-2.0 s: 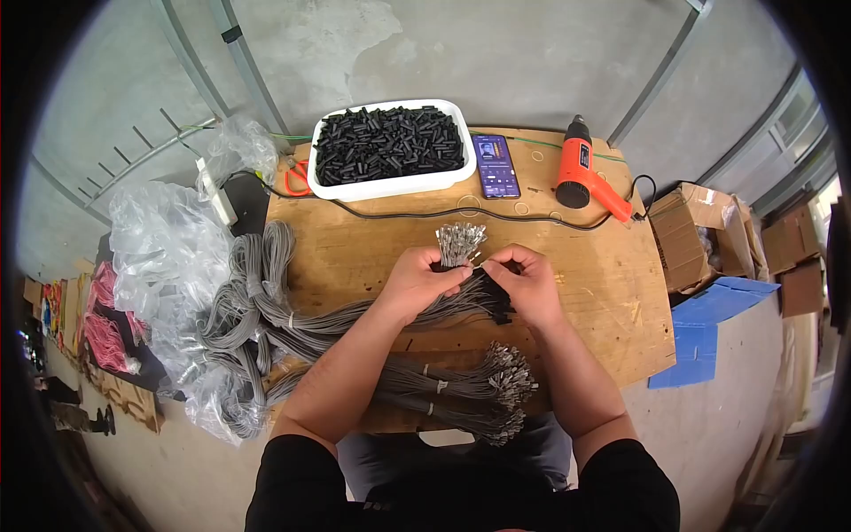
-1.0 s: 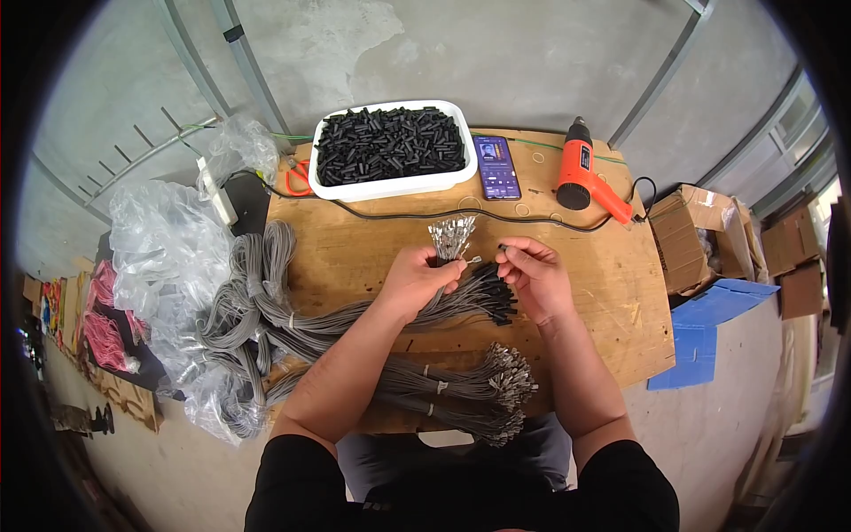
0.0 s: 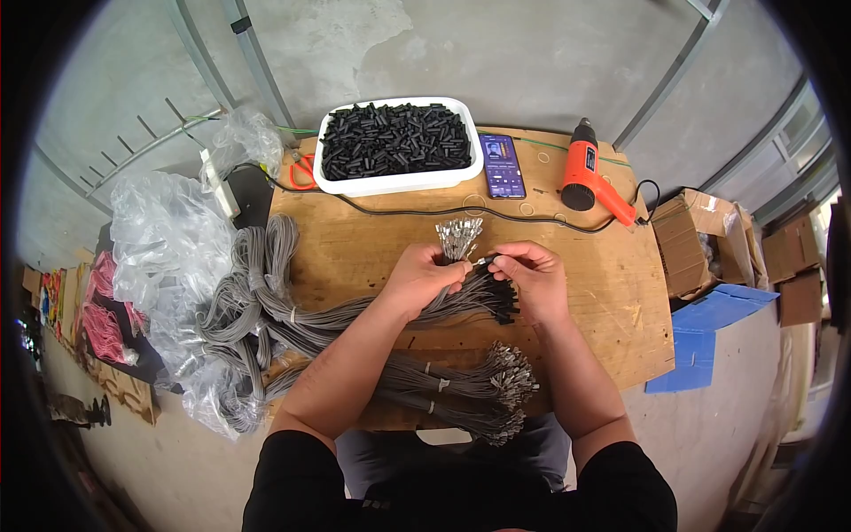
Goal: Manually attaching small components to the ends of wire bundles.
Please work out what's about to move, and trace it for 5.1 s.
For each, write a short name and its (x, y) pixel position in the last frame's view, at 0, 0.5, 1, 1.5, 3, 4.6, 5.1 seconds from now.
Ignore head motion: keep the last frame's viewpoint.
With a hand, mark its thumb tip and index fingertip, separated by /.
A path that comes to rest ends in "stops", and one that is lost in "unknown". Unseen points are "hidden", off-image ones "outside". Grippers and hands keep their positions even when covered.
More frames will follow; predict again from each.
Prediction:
gray wire bundle with metal terminals: (456, 245) (459, 246) (459, 247) (462, 250) (458, 243) (451, 236) (434, 236)
right hand: (501, 259)/(499, 248) (497, 259)/(495, 252) (512, 249)/(502, 251) (505, 254)/(495, 259) (496, 312)/(499, 299) (406, 153)/(407, 118) (389, 154)/(399, 139)

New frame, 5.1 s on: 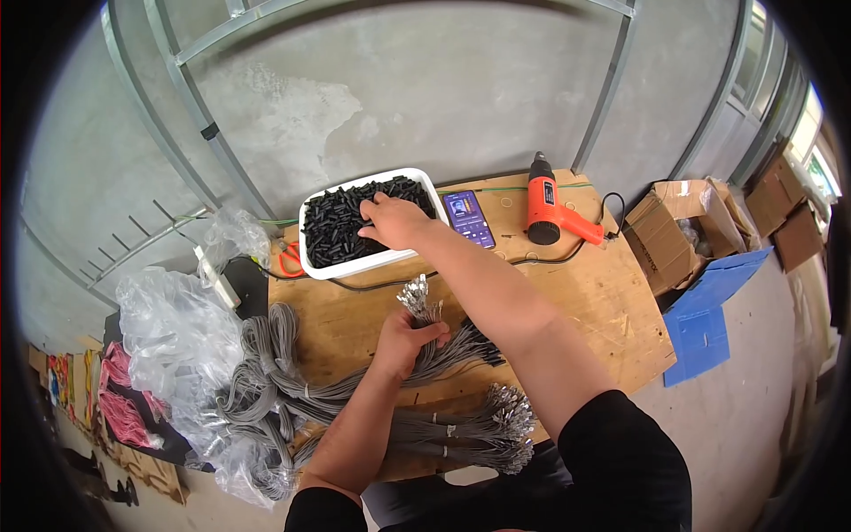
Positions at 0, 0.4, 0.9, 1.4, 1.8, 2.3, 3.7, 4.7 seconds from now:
gray wire bundle with metal terminals: (418, 302) (415, 303) (420, 302) (419, 302) (420, 301) (422, 300) (435, 306) (430, 304)
handful of black sleeves: hidden hidden hidden (400, 192) (402, 196) (412, 192) (488, 304) (504, 312)
right hand: (364, 233)/(371, 216) (366, 218)/(375, 210) (370, 199)/(379, 196) (396, 171)/(387, 180) (391, 181)/(386, 177) (406, 174)/(401, 168) (468, 308)/(467, 309) (492, 293)/(485, 285)

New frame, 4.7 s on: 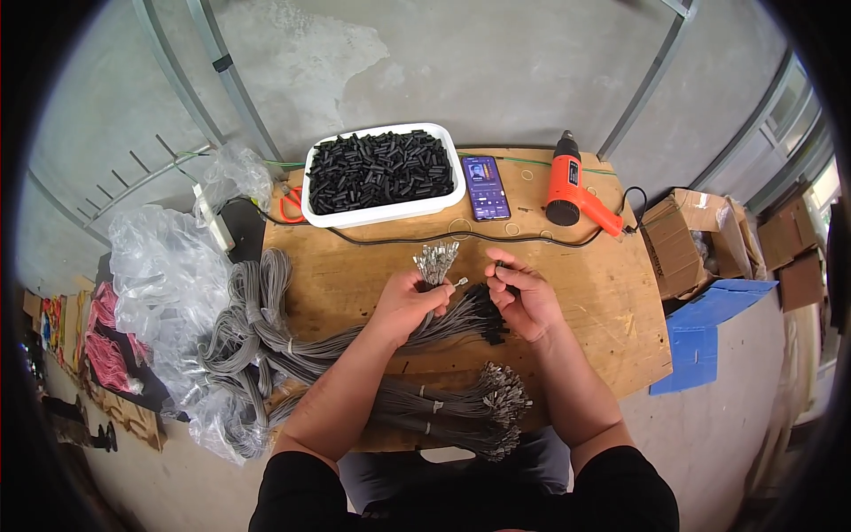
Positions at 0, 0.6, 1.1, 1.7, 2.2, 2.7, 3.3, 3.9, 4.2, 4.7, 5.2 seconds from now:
handful of black sleeves: (512, 289) (508, 295) (508, 296) (506, 282) (506, 283) (506, 284) (508, 283) (499, 303) (498, 306) (498, 304) (510, 278)
small black sleeve: (499, 265) (491, 274) (485, 277) (475, 280) (474, 282) (475, 286) (474, 284) (473, 288) (469, 292) (470, 291) hidden
right hand: (502, 266)/(496, 257) (495, 276)/(490, 266) (492, 276)/(489, 268) (483, 280)/(481, 275) (483, 282)/(479, 273) (482, 282)/(479, 278) (484, 278)/(481, 277) (488, 276)/(479, 280) (483, 279)/(475, 283) (484, 280)/(474, 284) (493, 270)/(487, 267)

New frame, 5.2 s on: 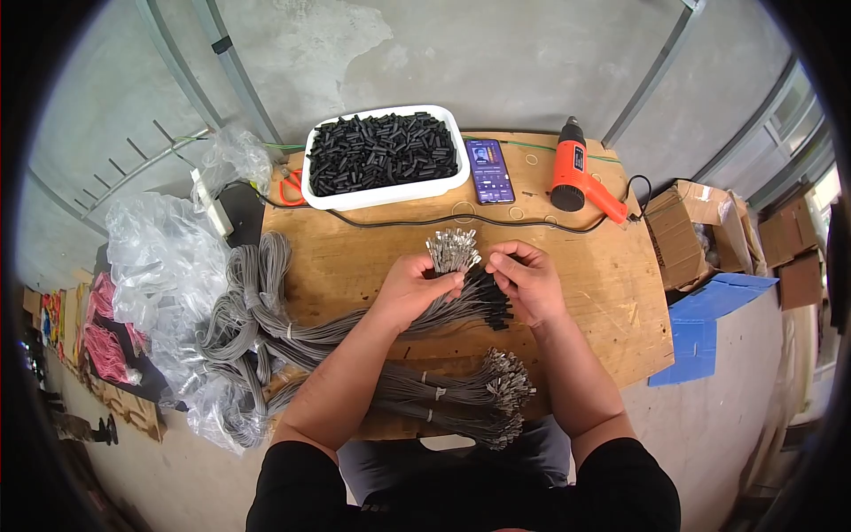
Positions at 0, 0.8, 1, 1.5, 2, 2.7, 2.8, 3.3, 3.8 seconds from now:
handful of black sleeves: (515, 262) (506, 269) (513, 272) (516, 269) (510, 283) (512, 266) (511, 266) (514, 267) (509, 281)
small black sleeve: hidden hidden hidden (504, 246) (484, 261) stops
right hand: (497, 254)/(491, 250) (484, 270)/(484, 266) (505, 250)/(493, 247) (514, 243)/(507, 243) (493, 260)/(489, 254) (488, 266)/(484, 256) (488, 267)/(484, 258) (488, 266)/(485, 257) (500, 256)/(491, 259)

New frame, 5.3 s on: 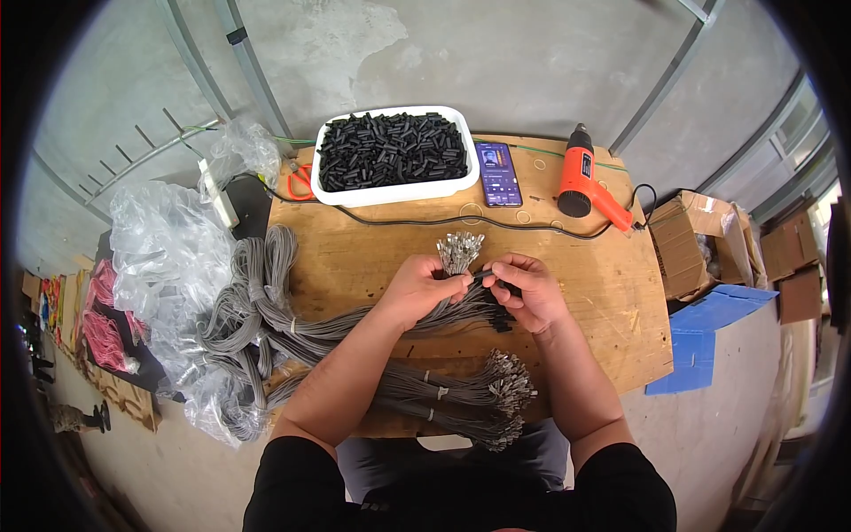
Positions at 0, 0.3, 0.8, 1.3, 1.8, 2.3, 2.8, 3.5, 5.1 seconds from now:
handful of black sleeves: (512, 289) (511, 288) (524, 265) (517, 267) (513, 272) (517, 278) (520, 269) (521, 268) (512, 288)
small black sleeve: hidden hidden hidden hidden hidden (506, 252) (492, 260) (488, 263) (486, 270)
left hand: (470, 279)/(469, 283) (470, 281)/(468, 282) (471, 281)/(469, 276) (472, 285)/(472, 282) (467, 278)/(469, 276) (465, 269)/(462, 271) (463, 267)/(462, 268) (467, 275)/(467, 275) (467, 278)/(469, 279)
right hand: (499, 265)/(491, 266) (498, 266)/(490, 267) (500, 262)/(498, 253) (495, 268)/(493, 260) (489, 275)/(487, 269) (506, 258)/(497, 241) (500, 262)/(494, 253) (498, 262)/(494, 253) (499, 261)/(493, 263)

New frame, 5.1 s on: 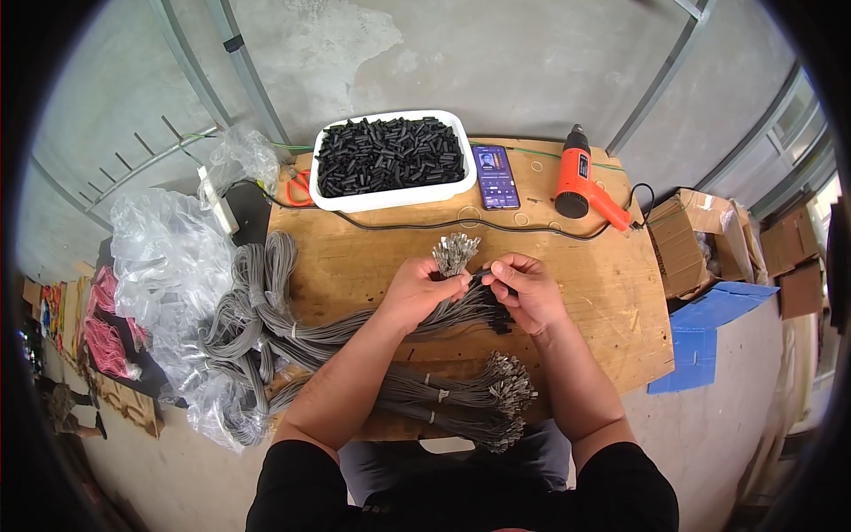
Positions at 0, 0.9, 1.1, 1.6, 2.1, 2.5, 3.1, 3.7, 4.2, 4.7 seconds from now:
handful of black sleeves: (511, 290) (520, 266) (523, 267) (515, 272) (521, 269) (527, 271) (518, 280) (517, 269) stops
small black sleeve: hidden hidden hidden hidden hidden hidden (499, 256) (486, 264) stops
right hand: (498, 263)/(491, 266) (499, 261)/(496, 254) (501, 261)/(499, 258) (491, 267)/(490, 267) (523, 248)/(507, 241) (529, 245)/(521, 242) (510, 253)/(501, 250) (494, 265)/(492, 257) stops

